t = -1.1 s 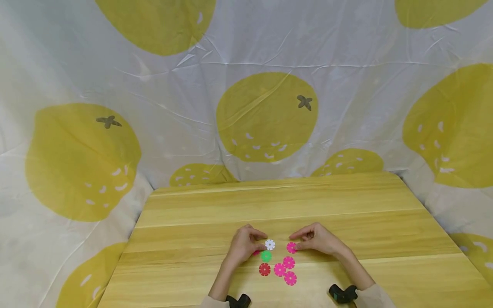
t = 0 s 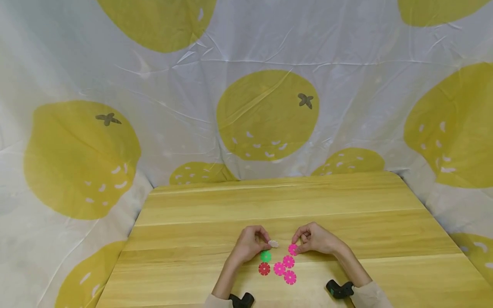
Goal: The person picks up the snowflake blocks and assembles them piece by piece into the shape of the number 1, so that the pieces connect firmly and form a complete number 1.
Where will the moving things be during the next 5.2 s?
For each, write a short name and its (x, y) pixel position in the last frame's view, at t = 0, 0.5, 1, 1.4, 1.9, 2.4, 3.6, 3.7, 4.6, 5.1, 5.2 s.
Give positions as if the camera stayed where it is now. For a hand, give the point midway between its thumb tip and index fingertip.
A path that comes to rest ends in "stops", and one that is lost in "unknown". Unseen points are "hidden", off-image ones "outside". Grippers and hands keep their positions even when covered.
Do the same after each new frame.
white snowflake block: (273, 244) (274, 241) (274, 241) (272, 234) (269, 226) (269, 226) (270, 227) (269, 226) (265, 228) stops
pink snowflake block: (293, 249) (294, 249) (295, 245) (291, 235) (281, 226) (281, 226) (279, 226) (278, 226) (272, 227) stops
left hand: (266, 246) (268, 240) (268, 240) (268, 234) (265, 228) (265, 227) (266, 227) (265, 227) (260, 228) stops
right hand: (289, 249) (289, 251) (288, 247) (285, 234) (277, 225) (276, 225) (274, 224) (274, 224) (279, 251) (283, 258) (283, 259)

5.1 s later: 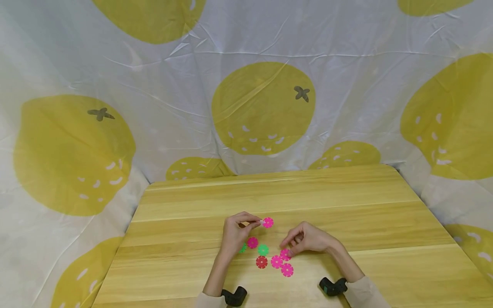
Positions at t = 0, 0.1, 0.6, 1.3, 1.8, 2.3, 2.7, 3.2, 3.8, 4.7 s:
pink snowflake block: (285, 254) (285, 254) (286, 254) (287, 252) (284, 242) (284, 226) (283, 222) stops
right hand: (280, 252) (280, 253) (280, 256) (280, 254) (276, 241) (278, 224) stops

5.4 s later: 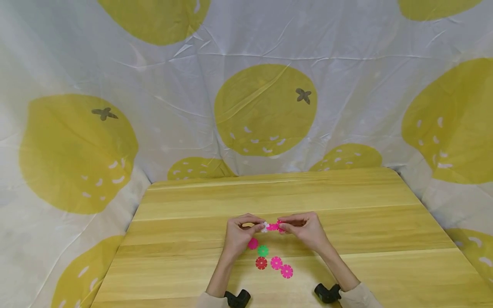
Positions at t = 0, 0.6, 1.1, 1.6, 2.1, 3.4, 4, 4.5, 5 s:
white snowflake block: (265, 228) (263, 224) (261, 219) (262, 220) (264, 223) (265, 221) (260, 214) stops
pink snowflake block: (273, 227) (271, 223) (267, 219) (269, 220) (272, 222) (270, 217) stops
left hand: (261, 224) (259, 220) (255, 216) (257, 217) (260, 219) (263, 217) (263, 219) stops

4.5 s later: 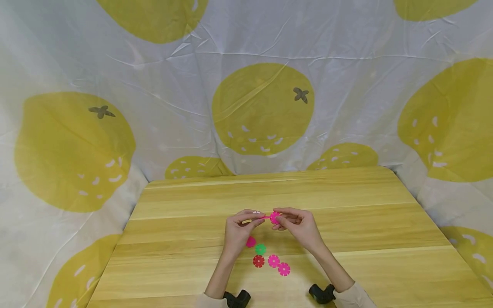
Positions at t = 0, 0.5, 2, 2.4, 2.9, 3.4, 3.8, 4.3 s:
white snowflake block: (257, 213) (255, 214) (256, 216) (257, 216) (258, 215) (251, 212) (243, 216) (240, 217)
pink snowflake block: (265, 217) (265, 218) (264, 222) (265, 222) (266, 221) (257, 217) (252, 215) (250, 216)
pink snowflake block: (276, 218) (275, 219) (272, 221) (273, 221) (274, 221) (265, 216) (260, 214) (259, 214)
left hand: (258, 218) (258, 219) (259, 222) (261, 222) (261, 221) (252, 217) (247, 216) (246, 216)
right hand: (271, 215) (271, 216) (269, 219) (269, 219) (268, 218) (270, 224) (265, 259) (268, 264)

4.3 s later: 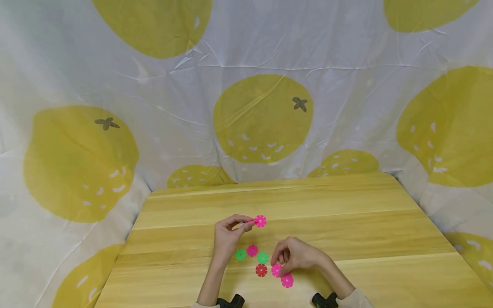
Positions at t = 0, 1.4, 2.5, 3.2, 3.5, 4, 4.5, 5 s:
white snowflake block: (242, 224) (245, 226) (247, 228) (247, 233) stops
pink snowflake block: (260, 221) (263, 224) (265, 225) (266, 227) stops
pink snowflake block: (277, 270) (278, 224) (276, 224) stops
left hand: (247, 223) (252, 225) (255, 224) (261, 230) stops
right hand: (271, 272) (274, 224) (272, 224) stops

